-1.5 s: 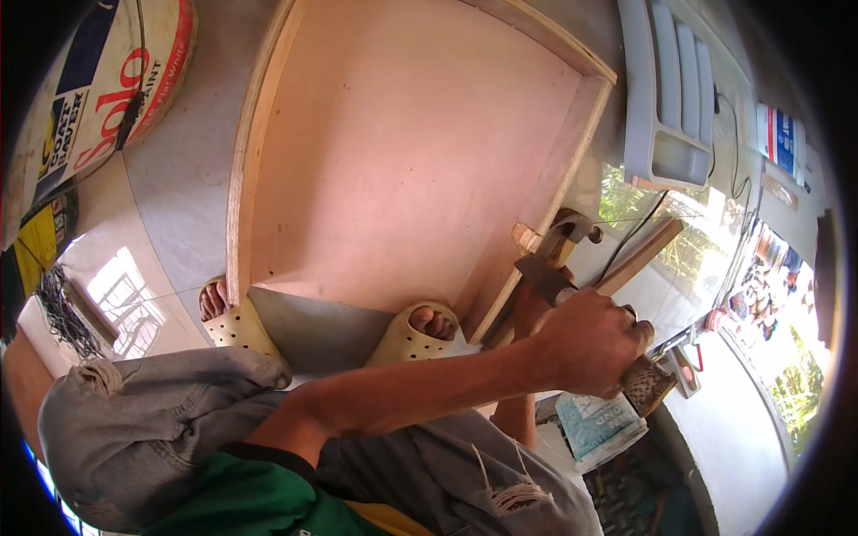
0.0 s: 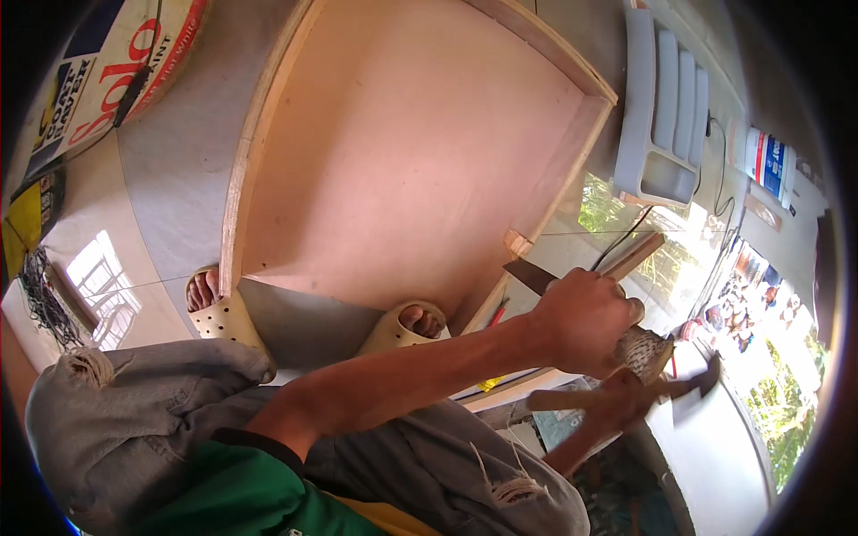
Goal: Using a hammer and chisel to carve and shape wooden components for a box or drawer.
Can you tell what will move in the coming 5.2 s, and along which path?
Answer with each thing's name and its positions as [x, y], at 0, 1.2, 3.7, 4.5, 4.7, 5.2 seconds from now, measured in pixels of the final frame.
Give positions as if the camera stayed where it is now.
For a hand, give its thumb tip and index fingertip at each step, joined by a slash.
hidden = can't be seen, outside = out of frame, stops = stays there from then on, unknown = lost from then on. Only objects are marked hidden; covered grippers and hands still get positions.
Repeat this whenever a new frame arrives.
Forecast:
chisel with wrapped handle: [555, 287] [547, 290] [531, 285] [531, 280] stops
claw hammer with wooden handle: [633, 394] [653, 493] [610, 460] [609, 437] [583, 422] [582, 394]
left hand: [601, 355]/[616, 325] [582, 361]/[602, 334] [562, 352]/[569, 336] [565, 347]/[575, 329] stops
right hand: [624, 386]/[644, 380] [649, 483]/[635, 478] [581, 460]/[569, 452] [592, 438]/[580, 427] [567, 423]/[577, 405] [565, 393]/[567, 381]

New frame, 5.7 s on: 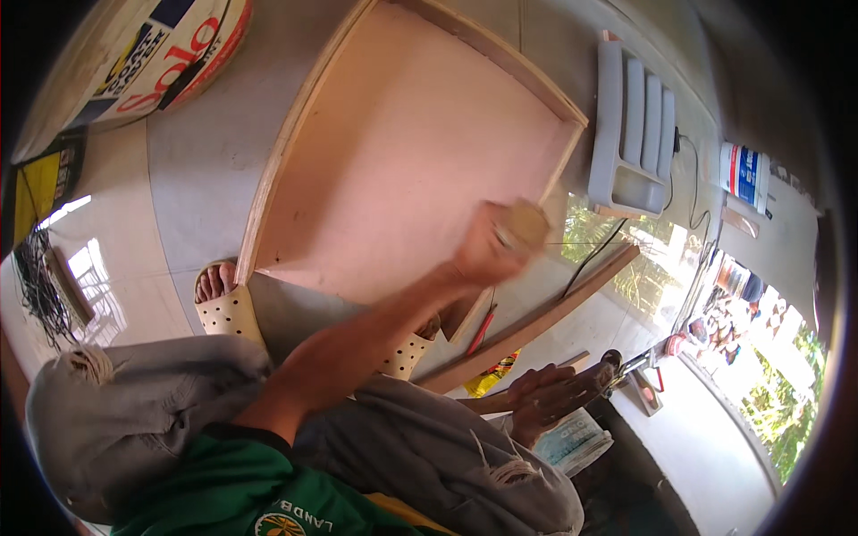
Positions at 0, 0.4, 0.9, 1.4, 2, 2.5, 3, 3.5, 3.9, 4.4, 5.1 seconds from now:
chisel with wrapped handle: [516, 230] [465, 127] [500, 216] [484, 216] [397, 220] [499, 184] [486, 207] [447, 180] [568, 199] [490, 220] [538, 146]
claw hammer with wooden handle: [556, 391] [535, 385] [511, 375] [494, 361] [495, 370] [487, 360] [485, 351] [490, 356] [487, 351] [485, 350] [491, 354]
left hand: [552, 269]/[537, 258] [521, 131]/[509, 146] [510, 243]/[484, 236] [484, 241]/[467, 231] [453, 200]/[443, 201] [513, 218]/[493, 204] [482, 228]/[462, 211] [467, 205]/[448, 207] [570, 225]/[547, 218] [475, 244]/[465, 228] [541, 179]/[525, 179]
right hand: [566, 394]/[546, 376] [549, 391]/[524, 373] [532, 383]/[496, 371] [517, 366]/[479, 361] [514, 373]/[478, 367] [510, 365]/[471, 362] [509, 354]/[470, 354] stops

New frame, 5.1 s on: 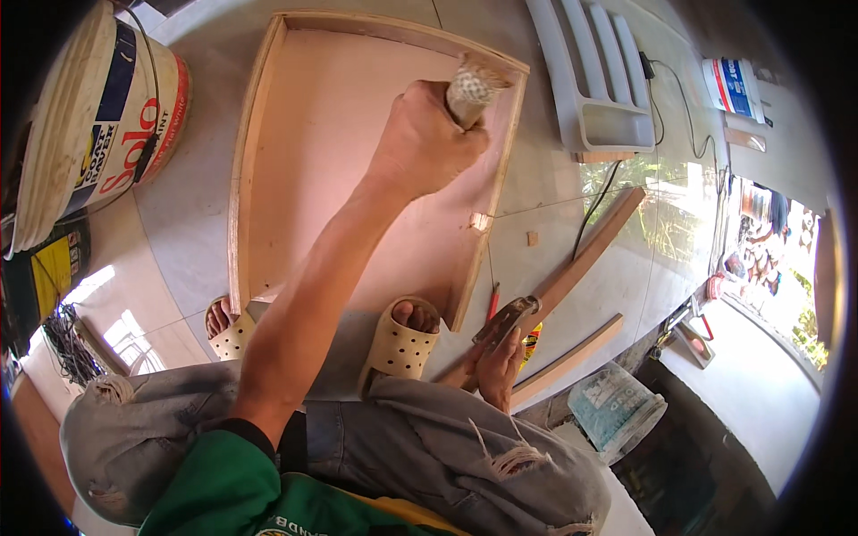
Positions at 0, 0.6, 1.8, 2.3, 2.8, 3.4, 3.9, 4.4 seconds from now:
chisel with wrapped handle: [465, 105] [469, 275] [496, 245] [497, 247] [501, 248] [494, 250] [505, 250] [490, 246]
claw hammer with wooden handle: [497, 335] [524, 376] [676, 386] [684, 398] [628, 364] [641, 398] [597, 365] [626, 377]
left hand: [480, 136]/[465, 141] [546, 330]/[552, 298] [554, 301]/[568, 259] [561, 304]/[571, 260] [558, 312]/[575, 269] [548, 311]/[557, 281] [556, 316]/[570, 281] [547, 300]/[551, 277]
right hand: [519, 327]/[483, 339] [552, 374]/[522, 371] [676, 337]/[685, 340] [665, 386]/[673, 389] [606, 378]/[612, 384] [588, 426]/[604, 391] [577, 382]/[594, 362] [598, 382]/[601, 377]

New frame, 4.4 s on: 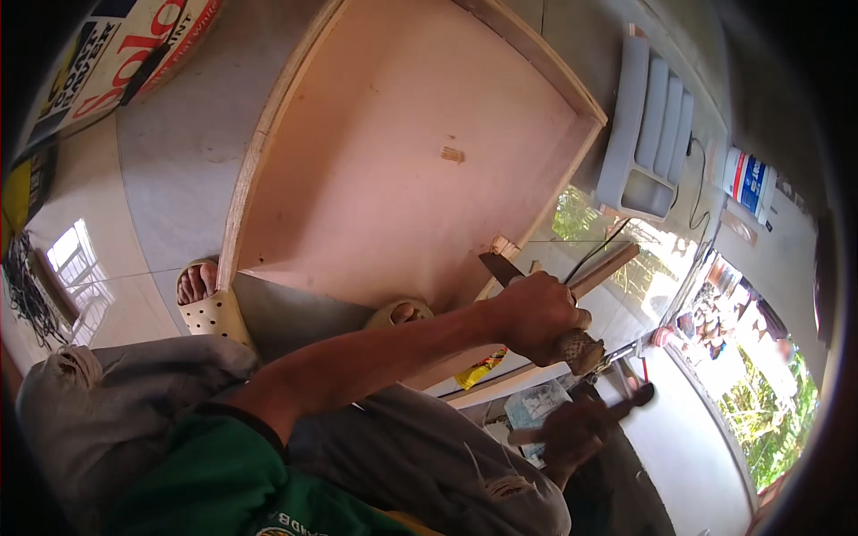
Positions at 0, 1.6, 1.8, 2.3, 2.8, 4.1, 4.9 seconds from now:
chisel with wrapped handle: [517, 281] [492, 227] [559, 269] [462, 223] [538, 168] [499, 141] [515, 135]
claw hammer with wooden handle: [590, 422] [523, 389] [516, 393] [505, 380] [515, 376] [674, 147] [661, 69]
left hand: [554, 349]/[565, 329] [532, 246]/[523, 243] [563, 251]/[565, 245] [519, 193]/[501, 192] [596, 97]/[567, 123] [522, 133]/[510, 134] [531, 137]/[522, 122]
right hand: [566, 420]/[568, 415] [538, 399]/[511, 387] [533, 404]/[496, 392] [526, 390]/[490, 382] [524, 379]/[497, 381] [670, 181]/[682, 145] [638, 77]/[630, 22]

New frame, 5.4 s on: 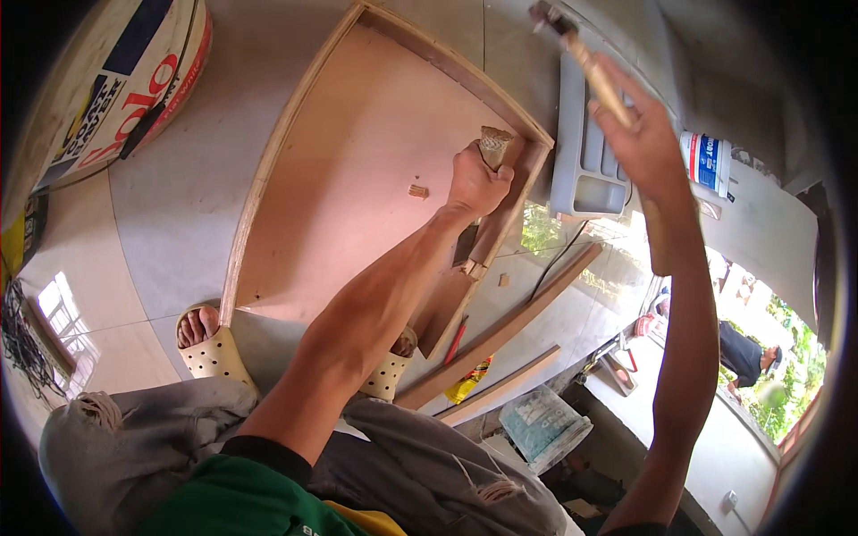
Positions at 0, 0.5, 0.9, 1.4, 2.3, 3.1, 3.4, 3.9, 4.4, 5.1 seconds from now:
chisel with wrapped handle: [488, 163] [478, 214] [479, 216] [476, 215] [481, 216] [407, 204] [333, 208] [217, 268] [196, 273] [482, 256]
claw hammer with wooden handle: [606, 94] [600, 113] [620, 110] [636, 110] [626, 206] [495, 327] [498, 327] [563, 366] stops
left hand: [500, 165]/[490, 155] [502, 168]/[495, 162] [506, 168]/[496, 167] [504, 172]/[490, 166] [509, 173]/[497, 178] [469, 150]/[441, 154] [398, 140]/[374, 149] [244, 154]/[221, 161] [200, 146]/[193, 146] [502, 294]/[497, 276]
right hand: [599, 116]/[596, 72] [599, 129]/[600, 94] [603, 126]/[600, 85] [621, 129]/[621, 81] [613, 221]/[623, 174] [464, 323]/[492, 307] [461, 323]/[488, 309] [438, 153]/[476, 129] [310, 388]/[288, 360] [486, 321]/[482, 319]

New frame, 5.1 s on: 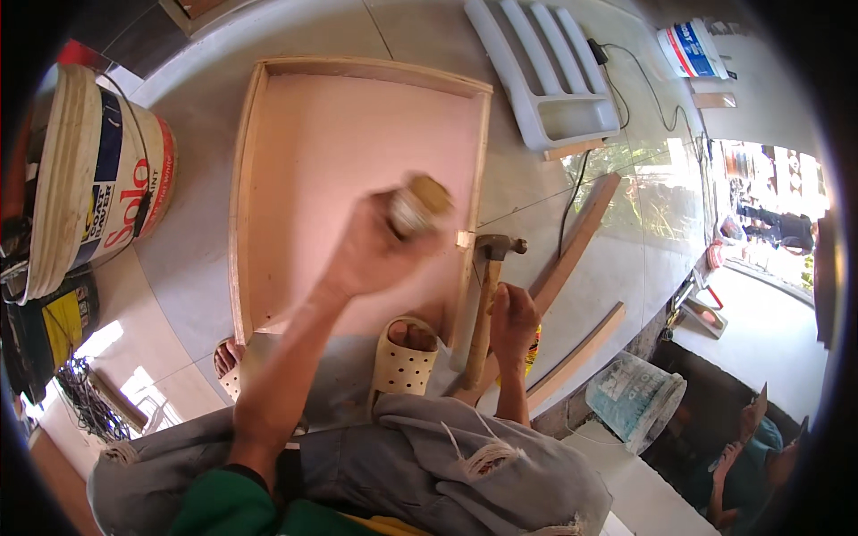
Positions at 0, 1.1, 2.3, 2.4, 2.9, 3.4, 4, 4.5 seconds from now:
chisel with wrapped handle: [413, 210] [506, 284] [506, 280] [507, 281] [510, 297] [504, 285] [502, 278] [497, 272]
claw hammer with wooden handle: [488, 292] [485, 282] [476, 292] [478, 292] [478, 299] [479, 293] [478, 290] [468, 286]
left hand: [452, 241]/[441, 225] [556, 342]/[570, 317] [557, 346]/[570, 315] [558, 348]/[571, 316] [555, 362]/[572, 336] [552, 349]/[565, 327] [556, 344]/[566, 317] [556, 336]/[563, 310]
right hand: [505, 292]/[502, 291] [515, 335]/[519, 331] [520, 348]/[525, 345] [521, 347]/[526, 345] [520, 348]/[527, 342] [518, 350]/[526, 345] [517, 350]/[526, 344] [522, 341]/[537, 333]

